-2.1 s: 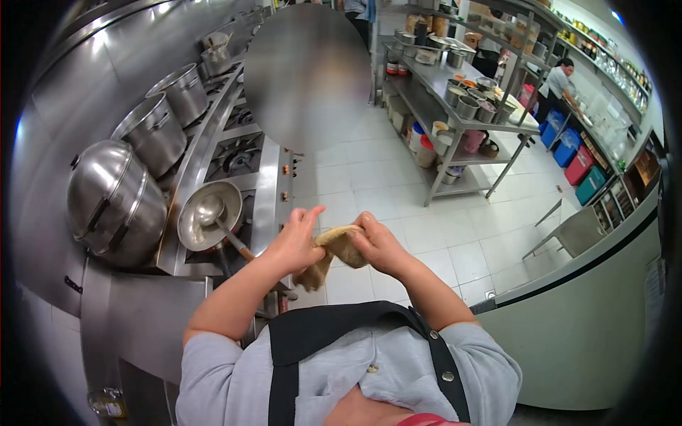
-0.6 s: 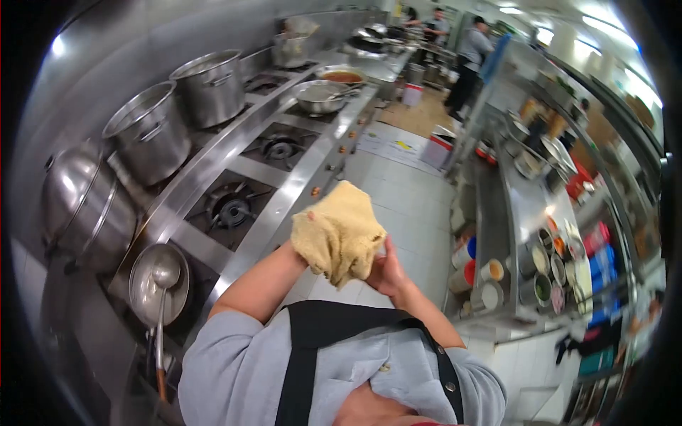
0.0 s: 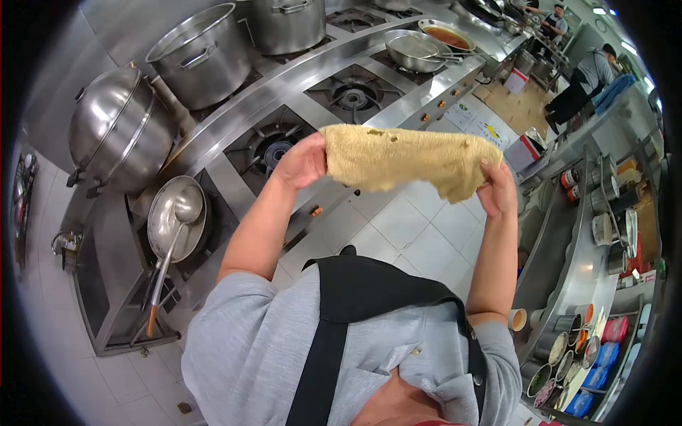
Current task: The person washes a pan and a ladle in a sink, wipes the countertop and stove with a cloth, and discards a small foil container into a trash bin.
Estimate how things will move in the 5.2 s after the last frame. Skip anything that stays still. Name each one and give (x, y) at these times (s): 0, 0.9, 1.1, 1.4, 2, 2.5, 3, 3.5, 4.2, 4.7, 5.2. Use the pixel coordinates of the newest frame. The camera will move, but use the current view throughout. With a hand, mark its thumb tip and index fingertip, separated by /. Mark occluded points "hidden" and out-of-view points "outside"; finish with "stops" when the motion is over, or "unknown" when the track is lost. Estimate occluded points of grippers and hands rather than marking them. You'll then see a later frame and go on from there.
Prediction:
yellow cloth: (410, 160) (362, 80) (348, 64) (349, 53) (349, 45) (331, 49) (359, 48) (330, 101) (361, 93) (393, 60) (342, 134)
left hand: (326, 138)/(344, 135) (290, 60)/(294, 63) (289, 54)/(288, 55) (276, 45)/(274, 47) (240, 20)/(239, 24) (231, 44)/(229, 49) (278, 24)/(268, 21) (350, 74)/(345, 67) (393, 85)/(376, 73) (369, 83)/(368, 73) (308, 276)/(311, 276)
right hand: (486, 161)/(479, 148) (424, 59)/(425, 57) (414, 45)/(415, 38) (415, 29)/(414, 27) (407, 10)/(405, 8) (401, 16)/(395, 17) outside (359, 78)/(348, 86) (381, 76)/(358, 78) (410, 48)/(387, 48) (350, 151)/(338, 138)

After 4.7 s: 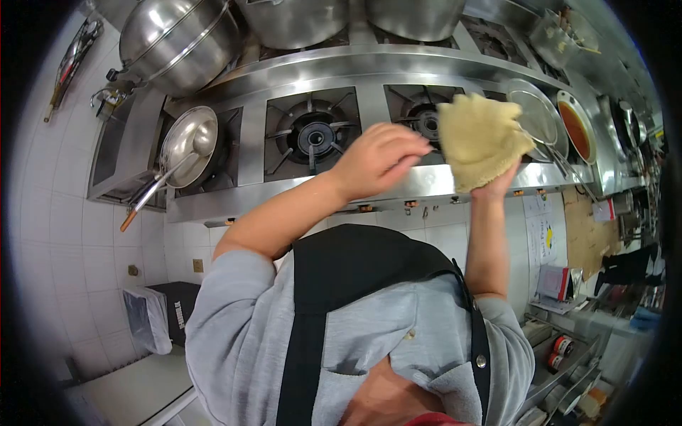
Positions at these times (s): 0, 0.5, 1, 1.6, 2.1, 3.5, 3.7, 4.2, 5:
yellow cloth: (482, 138) (382, 169) (419, 78) (393, 53) (446, 53) (229, 83) (283, 71) (372, 122) (373, 172)
left hand: (410, 165)/(419, 149) (274, 259)/(277, 259) (272, 256)/(274, 258) (305, 268)/(305, 271) (307, 288)/(307, 291) (251, 287)/(252, 290) (252, 287)/(253, 287) (283, 274)/(279, 274) (305, 272)/(301, 273)
right hand: (513, 142)/(488, 117) (375, 190)/(373, 168) (425, 92)/(427, 76) (386, 57)/(390, 44) (435, 52)/(451, 43) (231, 69)/(225, 71) (293, 48)/(274, 52) (361, 141)/(365, 117) (376, 194)/(368, 168)

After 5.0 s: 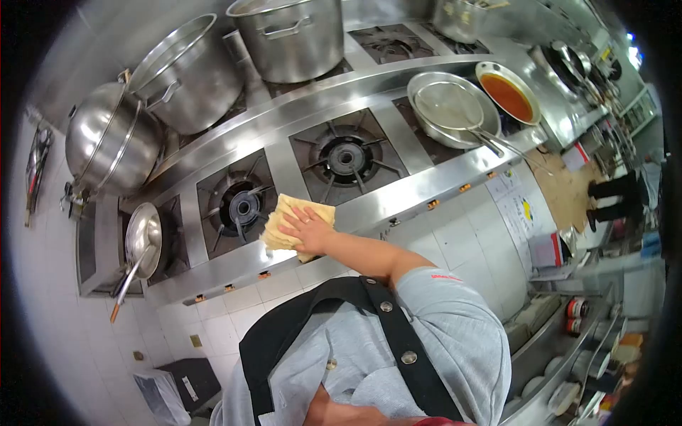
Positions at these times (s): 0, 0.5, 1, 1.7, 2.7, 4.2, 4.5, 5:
yellow cloth: (296, 226) (393, 189) stops
steel mixing bowl: (453, 111) (453, 111) (453, 111) (453, 114) (566, 130) (561, 103) stops
mesh strainer with long handle: (449, 105) (449, 105) (449, 105) (459, 107) (581, 125) (608, 97) (615, 99) (604, 121)
all-steel ladle: (485, 141) (485, 141) (485, 141) (488, 151) (590, 167) (582, 106) (596, 105) (612, 114)
left hand: (272, 329)/(270, 330) (274, 303)/(272, 303) (384, 225)/(386, 225) (431, 179)/(431, 178) (556, 180)/(554, 180) (579, 124)/(578, 126) (590, 132)/(589, 134) (603, 132)/(605, 134)
right hand: (298, 248)/(282, 227) (384, 205)/(387, 181) (426, 177)/(424, 159) (468, 148)/(459, 144) (578, 162)/(571, 158) (601, 137)/(597, 134) (600, 133)/(597, 129) (593, 134)/(588, 133)

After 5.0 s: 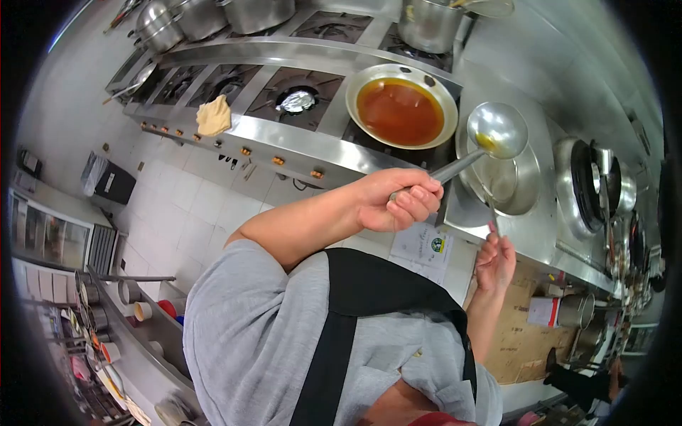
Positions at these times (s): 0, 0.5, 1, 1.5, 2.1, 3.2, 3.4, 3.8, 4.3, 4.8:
mesh strainer with long handle: (492, 179) (277, 183) hidden hidden hidden hidden hidden hidden hidden hidden
all-steel ladle: (490, 138) (183, 141) (100, 203) (86, 205) (74, 174) (73, 117) (76, 105) (89, 78) (112, 61) (122, 56)
left hand: (433, 181)/(438, 189) (183, 210)/(184, 214) (117, 239)/(116, 244) (97, 226)/(96, 231) (78, 198)/(78, 199) (70, 139)/(71, 138) (72, 127)/(73, 126) (85, 97)/(86, 96) (106, 81)/(107, 81) (117, 71)/(116, 73)
right hand: (502, 236)/(492, 224) (315, 214)/(309, 214) (195, 197)/(193, 198) (137, 166)/(137, 168) (96, 160)/(95, 162) (81, 110)/(80, 112) (83, 100)/(82, 103) (97, 79)/(96, 81) (117, 59)/(118, 59) (140, 42)/(144, 37)

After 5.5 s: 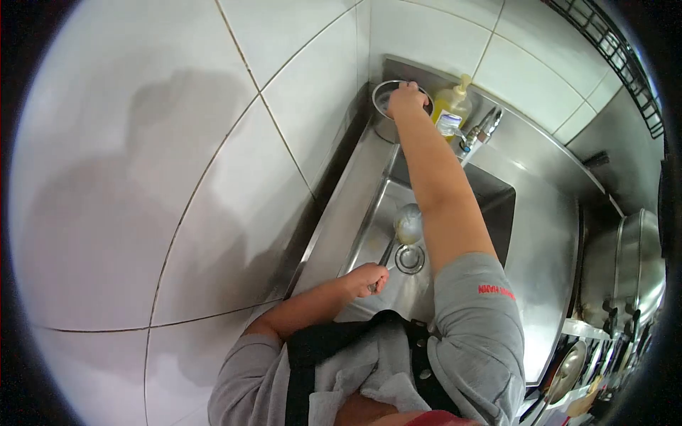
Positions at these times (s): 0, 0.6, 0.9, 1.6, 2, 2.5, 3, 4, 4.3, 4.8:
all-steel ladle: (407, 226) (409, 233) (412, 238) (408, 237) (421, 231) (421, 229) (410, 233) (419, 219) (416, 207) (412, 207)
blue scouring sponge: (409, 100) (407, 84) (428, 176) (408, 209) (399, 233) (406, 233) (411, 226) (401, 243) (402, 262) (402, 302)
left hand: (388, 276)/(382, 277) (388, 270)/(383, 275) (384, 269)/(382, 275) (380, 273)/(375, 269) (379, 278)/(375, 267) (378, 277)/(376, 263) (378, 276)/(376, 263) (401, 269)/(381, 274) (420, 236)/(409, 229) (425, 226)/(423, 229)
right hand: (393, 109)/(400, 96) (419, 83)/(422, 78) (433, 179)/(438, 172) (404, 226)/(402, 218) (402, 230)/(403, 226) (402, 235)/(407, 230) (410, 233)/(410, 225) (406, 238)/(409, 240) (403, 245)/(418, 233) (392, 307)/(410, 291)

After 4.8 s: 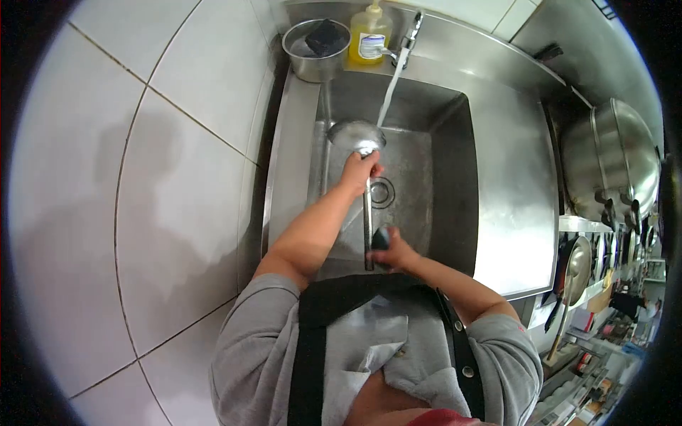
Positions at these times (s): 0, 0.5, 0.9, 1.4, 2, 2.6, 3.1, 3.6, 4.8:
all-steel ladle: (358, 140) (394, 152) (381, 143) (404, 158) (382, 137) (385, 143) (373, 194) (366, 111) (357, 110)
blue scouring sponge: (382, 240) (402, 123) (405, 154) (401, 151) (397, 147) (393, 113) (362, 119) (397, 117) (402, 175)
left hand: (378, 154)/(377, 158) (405, 179)/(401, 185) (399, 168)/(397, 177) (415, 190)/(405, 196) (405, 174)/(405, 174) (405, 171)/(396, 180) (392, 151)/(392, 154) (381, 119)/(381, 143) (372, 117)/(373, 119)
right hand: (373, 249)/(386, 226) (406, 124)/(404, 121) (394, 164)/(399, 150) (401, 120)/(404, 126) (387, 170)/(383, 162) (386, 121)/(387, 117) (352, 135)/(355, 124) (398, 96)/(394, 102) (396, 182)/(405, 171)

